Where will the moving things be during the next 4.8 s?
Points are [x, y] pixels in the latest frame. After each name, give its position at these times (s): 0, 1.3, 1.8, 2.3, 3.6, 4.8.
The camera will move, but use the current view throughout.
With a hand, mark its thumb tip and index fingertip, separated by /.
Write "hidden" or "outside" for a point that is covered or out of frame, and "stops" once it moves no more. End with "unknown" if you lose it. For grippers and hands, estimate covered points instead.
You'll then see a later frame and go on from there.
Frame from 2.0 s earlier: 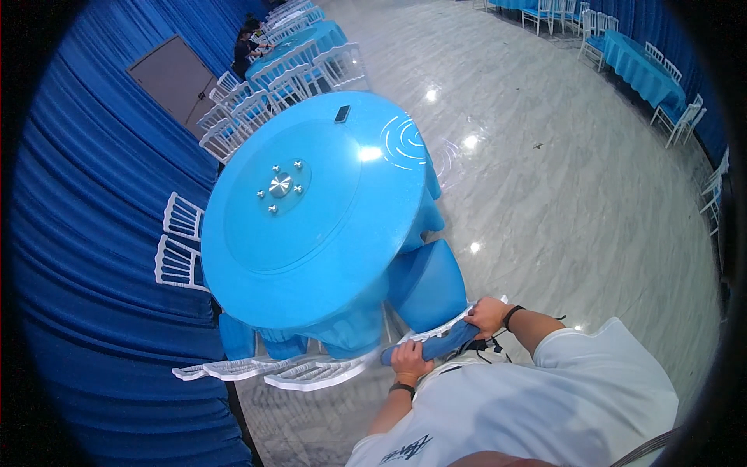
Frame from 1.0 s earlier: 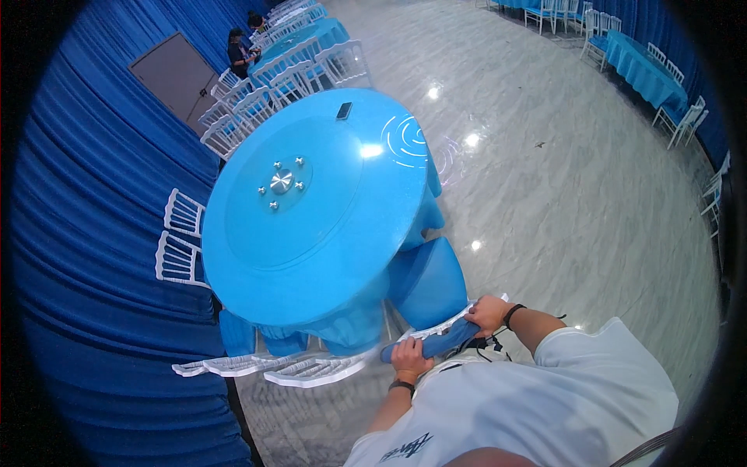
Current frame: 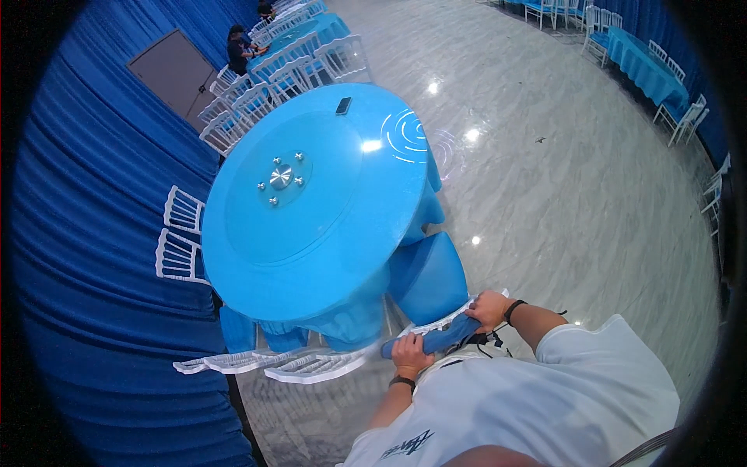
blue and gray cleaning cloth: [441, 339] [441, 336] [434, 332] [430, 328] [433, 329] [421, 307]
left hand: [427, 350]/[421, 341] [427, 346]/[420, 337] [412, 384]/[410, 372] [403, 408]/[405, 400] [435, 405]/[436, 403] [441, 415]/[433, 413]
right hand: [478, 331]/[471, 314] [477, 327]/[472, 309] [474, 323]/[468, 305] [471, 317]/[467, 302] [475, 315]/[470, 307] [465, 288]/[454, 277]

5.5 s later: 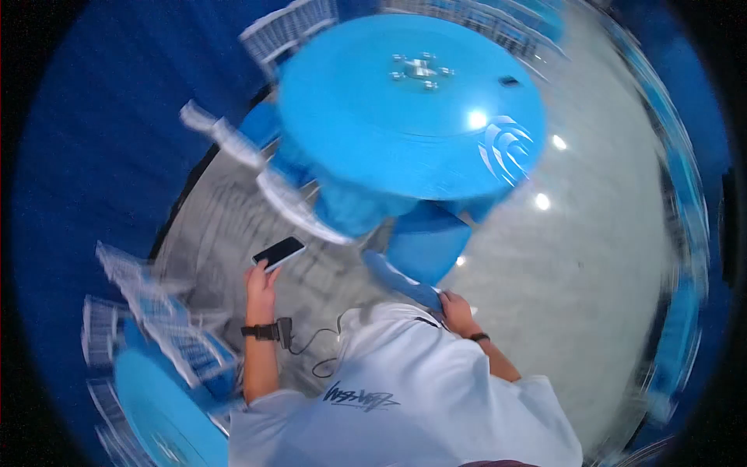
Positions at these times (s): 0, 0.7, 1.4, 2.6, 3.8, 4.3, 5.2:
blue and gray cleaning cloth: [405, 284] [455, 434] [410, 437] [448, 342] [453, 364] [443, 419] [429, 378]
smartphone with light-colored edges: [279, 253] [377, 177] [376, 173] [383, 167] stops
left hand: [264, 254]/[268, 253] [378, 187]/[366, 187] [372, 181]/[365, 174] [405, 270]/[392, 265] stops
right hand: [439, 308]/[441, 296] [423, 454]/[435, 454] [388, 464]/[394, 465] [445, 357]/[448, 352] [451, 377]/[448, 386] [443, 420]/[445, 421] [423, 392]/[427, 392]

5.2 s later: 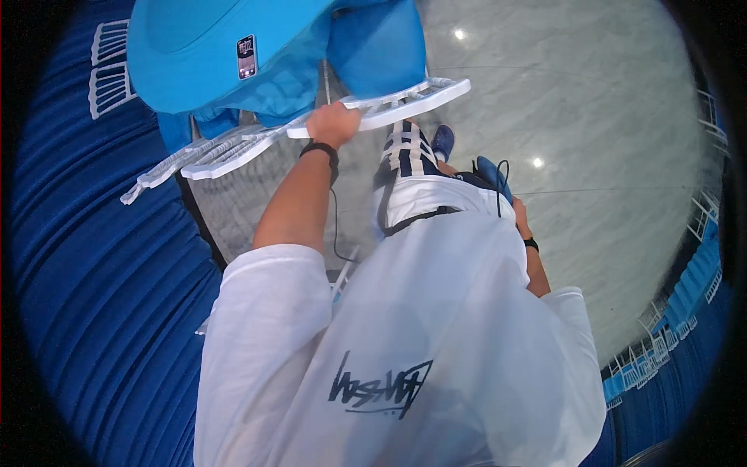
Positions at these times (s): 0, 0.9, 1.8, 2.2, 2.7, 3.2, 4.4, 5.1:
blue and gray cleaning cloth: [495, 181] [495, 181] [554, 168] [466, 137] [456, 143] [453, 152] [444, 164] [433, 157]
left hand: [352, 114]/[341, 114] [352, 112]/[339, 113] [355, 110]/[343, 113] [357, 115]/[346, 119] [422, 168]/[420, 134] [422, 171]/[413, 161] [417, 159]/[414, 153] [380, 170]/[378, 159]
right hand: [499, 201]/[504, 196] [498, 202]/[504, 198] [557, 171]/[562, 177] [478, 155]/[487, 144] [450, 162]/[458, 153] [469, 170]/[476, 163] [463, 170]/[462, 146] [490, 158]/[484, 146]

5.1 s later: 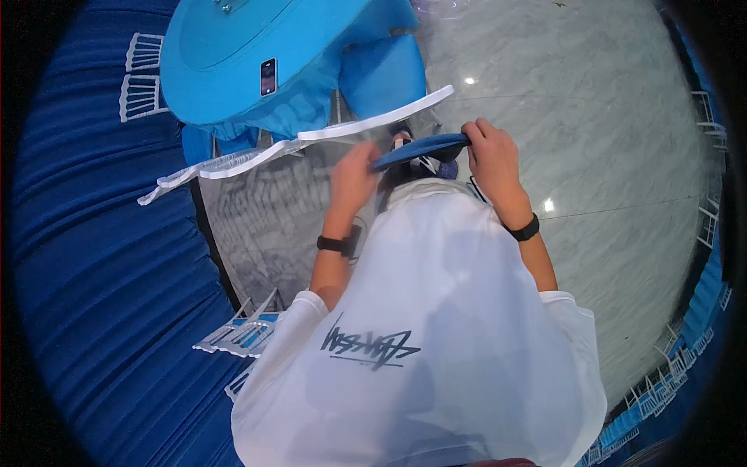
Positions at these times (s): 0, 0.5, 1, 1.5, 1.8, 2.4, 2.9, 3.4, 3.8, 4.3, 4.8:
blue and gray cleaning cloth: [423, 151] [411, 161] [388, 118] [395, 124] stops
left hand: [377, 168]/[374, 155] [361, 174]/[355, 165] [364, 141]/[349, 117] [371, 138]/[374, 129] [374, 144]/[376, 137] [371, 151]/[369, 143] stops
right hand: [474, 147]/[467, 136] [478, 138]/[471, 136] [430, 123]/[407, 97] [424, 125]/[420, 114] [429, 127]/[427, 120] [428, 133]/[422, 120] [425, 135]/[420, 120] [423, 136]/[423, 117] [424, 132]/[424, 117] [426, 131]/[426, 118] [426, 138]/[421, 117]

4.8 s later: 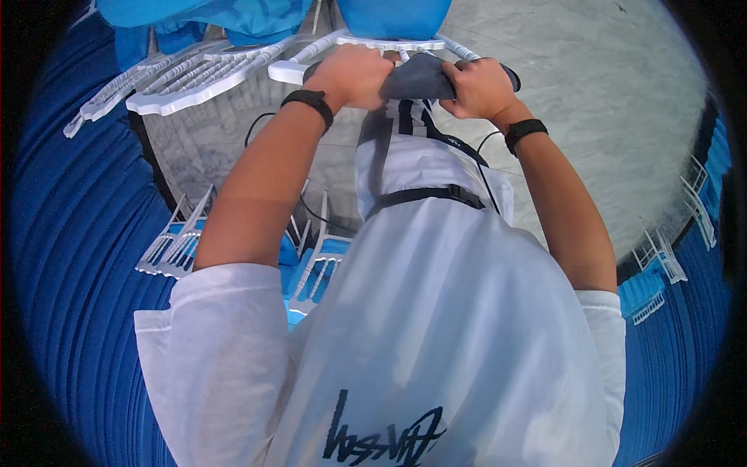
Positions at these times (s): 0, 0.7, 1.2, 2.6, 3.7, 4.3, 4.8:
blue and gray cleaning cloth: [414, 77] [413, 75] [420, 72] [405, 60] [393, 46] [389, 59] [395, 57]
left hand: [375, 93]/[372, 80] [372, 91]/[383, 67] [384, 86]/[408, 77] [394, 67]/[394, 64] [352, 55]/[346, 36] [346, 66]/[340, 51] [350, 65]/[346, 52]
right hand: [445, 101]/[447, 70] [441, 93]/[433, 72] [444, 85]/[438, 72] [404, 64]/[411, 65] [445, 59]/[451, 34] [452, 65]/[451, 56] [454, 69]/[449, 58]

